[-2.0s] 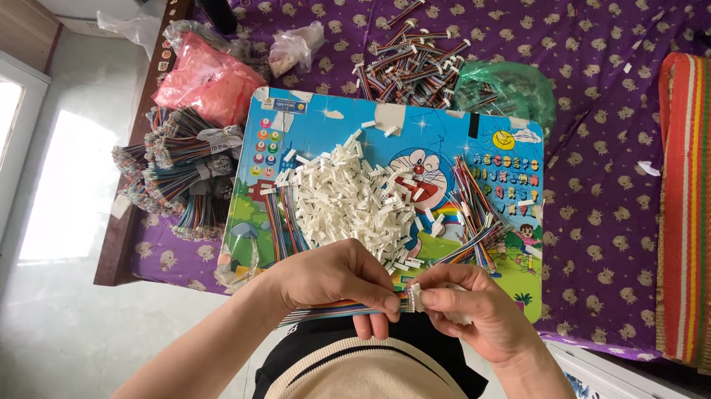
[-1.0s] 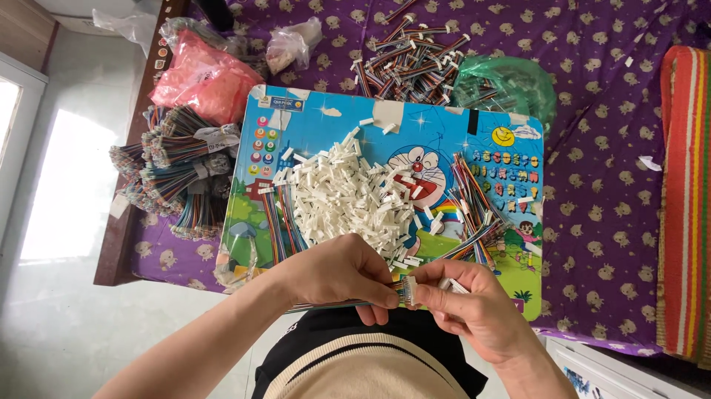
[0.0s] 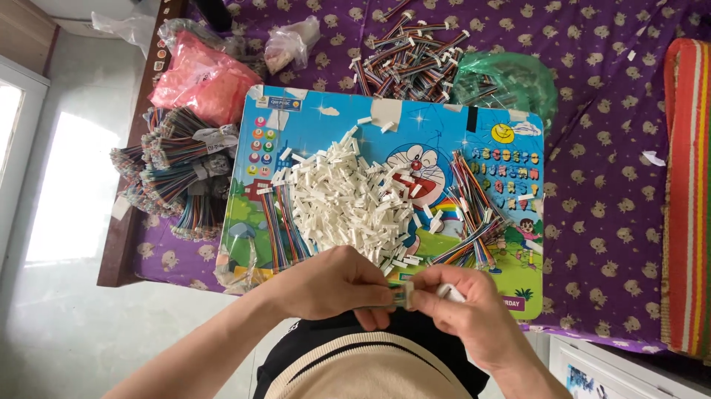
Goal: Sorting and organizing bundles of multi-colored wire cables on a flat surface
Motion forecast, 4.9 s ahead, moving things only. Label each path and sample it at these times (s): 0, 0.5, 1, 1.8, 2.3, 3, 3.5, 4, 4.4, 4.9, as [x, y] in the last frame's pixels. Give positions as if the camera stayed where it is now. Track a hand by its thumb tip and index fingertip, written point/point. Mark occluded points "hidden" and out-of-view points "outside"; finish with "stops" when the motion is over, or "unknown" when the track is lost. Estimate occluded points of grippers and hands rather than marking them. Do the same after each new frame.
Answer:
multicolored ribbon cable: [361, 304] [352, 306] [361, 301] [354, 280] [274, 236] [280, 239] stops
multicolored ribbon cable: hidden hidden hidden hidden [482, 241] [473, 260] [440, 227] [411, 239] [411, 286] [413, 296]
white plastic connector: [408, 295] [410, 295] [412, 296] [409, 273] [262, 203] [271, 199] stops
left hand: [394, 299]/[385, 318] [397, 276]/[390, 305] [391, 293]/[386, 311] [391, 277]/[376, 287] [266, 213]/[276, 218] [402, 263]/[414, 266] [444, 281]/[453, 265] [417, 225]/[428, 229] [444, 262]/[441, 271] [445, 271]/[444, 281]
right hand: [408, 299]/[405, 293] [410, 296]/[401, 290] [407, 292]/[410, 295] [408, 281]/[409, 274] [465, 257]/[461, 263] [490, 265]/[480, 277] [442, 294]/[436, 303] [426, 302]/[416, 318] [469, 259]/[481, 306] [462, 238]/[440, 245]

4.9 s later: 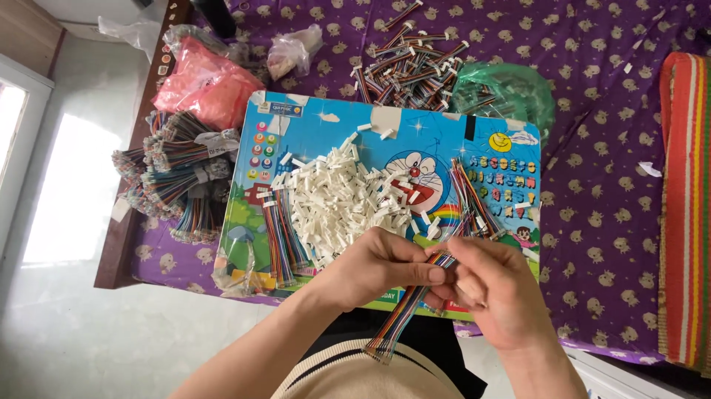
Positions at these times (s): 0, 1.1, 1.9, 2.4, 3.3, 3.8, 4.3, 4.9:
multicolored ribbon cable: [409, 301] [403, 296] [400, 301] [399, 302] [369, 308] [362, 310] [355, 306] [355, 303]
left hand: [441, 276]/[439, 287] [435, 274]/[440, 280] [439, 279]/[438, 294] [445, 271]/[449, 285] [413, 294]/[416, 305] [414, 303]/[416, 313] [407, 301]/[404, 312] [409, 297]/[403, 312]
right hand: [458, 245]/[436, 252] [459, 251]/[480, 305] [445, 248]/[430, 246] [454, 246]/[436, 250] [425, 273]/[413, 252] [423, 294]/[413, 280] [432, 295]/[424, 286] [435, 296]/[425, 292]

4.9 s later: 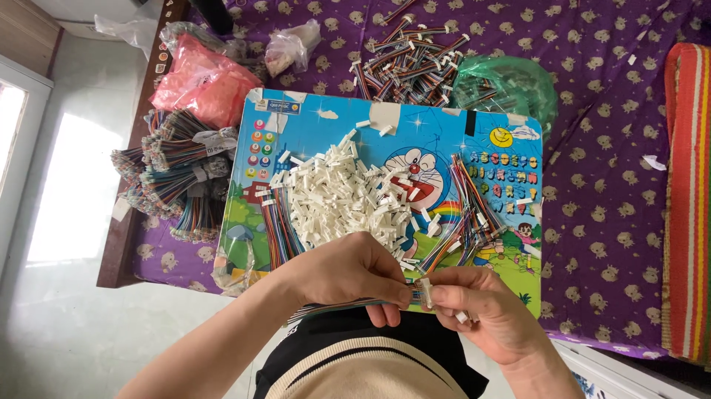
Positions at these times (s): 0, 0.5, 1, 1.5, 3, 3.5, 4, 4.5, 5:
multicolored ribbon cable: [355, 303] [354, 301] [356, 304] [352, 302] [376, 292] [264, 253] stops
multicolored ribbon cable: hidden hidden hidden hidden hidden hidden [480, 202] [486, 197] [440, 198]
white plastic connector: [427, 293] [422, 295] [424, 299] [417, 294] [420, 288] [251, 211] stops
left hand: [410, 298]/[404, 312] [406, 303]/[402, 313] [408, 304]/[401, 315] [405, 301]/[396, 312] [396, 288]/[381, 301] [258, 221]/[260, 219] [264, 219]/[258, 208] [344, 234]/[348, 230] [426, 258]/[441, 261]
right hand: [436, 295]/[426, 291] [431, 297]/[419, 292] [430, 300]/[418, 298] [423, 296]/[415, 295] [420, 292]/[417, 280] [497, 238]/[502, 237] [497, 233]/[500, 235] [491, 236]/[501, 241] [424, 268]/[415, 274]

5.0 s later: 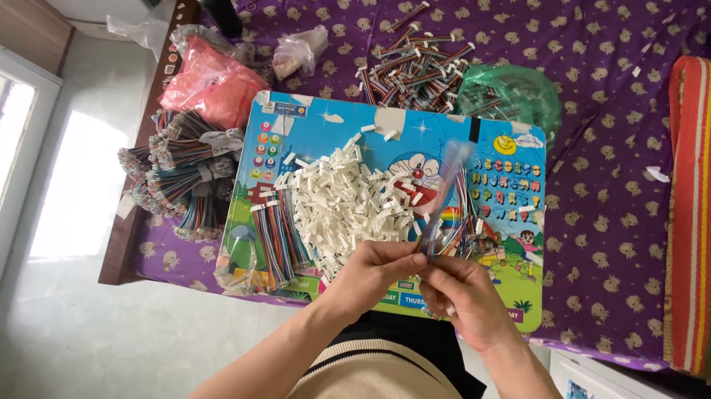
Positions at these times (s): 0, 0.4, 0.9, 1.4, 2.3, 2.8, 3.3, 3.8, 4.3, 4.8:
multicolored ribbon cable: [441, 202] [402, 231] [390, 224] [407, 213] [401, 302] [391, 296] [387, 304] [379, 290] [363, 316] [360, 324]
white plastic connector: hidden hidden hidden hidden hidden hidden hidden hidden [416, 291] [421, 308]
left hand: [426, 261]/[441, 264] [410, 244]/[421, 251] [395, 220]/[394, 238] [424, 276]/[436, 262] [439, 275]/[428, 288] [427, 272]/[426, 281] [430, 282]/[430, 288] [415, 263]/[424, 272] [407, 302]/[406, 314] [407, 319]/[412, 326]
right hand: [424, 271]/[415, 277] [405, 294]/[404, 302] [412, 291]/[429, 310] [420, 286]/[426, 303] [443, 239]/[418, 245] [451, 245]/[456, 295] [426, 260]/[415, 251] [446, 245]/[413, 235] [422, 290]/[417, 274] [418, 303]/[405, 275]

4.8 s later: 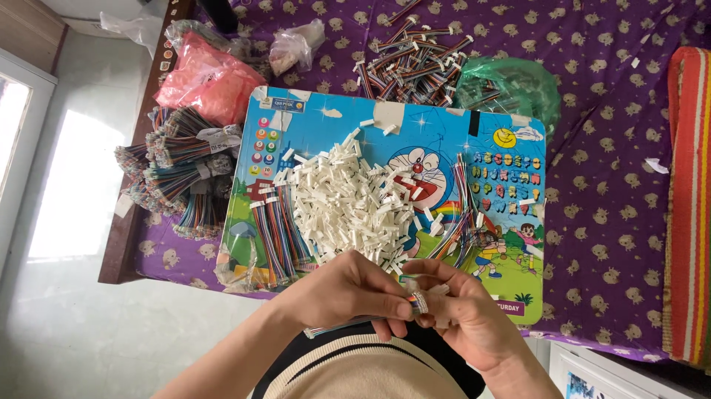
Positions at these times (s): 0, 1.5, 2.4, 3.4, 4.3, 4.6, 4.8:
multicolored ribbon cable: [361, 318] [351, 316] [359, 323] [362, 306] [363, 297] stops
white plastic connector: [421, 301] [420, 305] [424, 316] [407, 302] [405, 293] stops
left hand: [408, 312]/[413, 319] [407, 315]/[395, 326] [410, 325]/[404, 337] [395, 303]/[385, 325] [393, 296]/[384, 311] [396, 287]/[385, 297] [392, 290]/[384, 306]
right hand: [418, 296]/[406, 269] [426, 309]/[414, 296] [428, 319]/[415, 312] [402, 304]/[400, 304] [407, 299]/[404, 291] [409, 296]/[403, 285] [410, 295]/[405, 282]

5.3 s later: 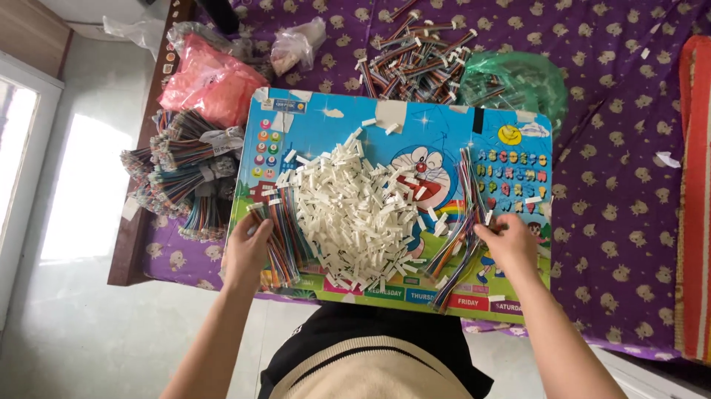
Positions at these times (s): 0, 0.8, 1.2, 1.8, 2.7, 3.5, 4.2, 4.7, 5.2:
multicolored ribbon cable: [474, 194] [407, 187] [415, 184] [404, 205] [404, 302] [398, 308] [393, 309] [396, 311] [398, 313]
left hand: [270, 220]/[259, 213] [424, 204]/[426, 203] [430, 227]/[432, 230] [407, 186]/[424, 185] [442, 275]/[439, 283] [441, 282]/[440, 288] [431, 286]/[434, 292] [430, 288]/[434, 298] [434, 294]/[436, 301]
right hand: [478, 227]/[496, 226] [435, 239]/[430, 234] [433, 243]/[421, 242] [436, 275]/[445, 295] [444, 242]/[430, 241] [448, 249]/[437, 260] [434, 247]/[420, 258] [446, 250]/[444, 270] [450, 254]/[417, 262]

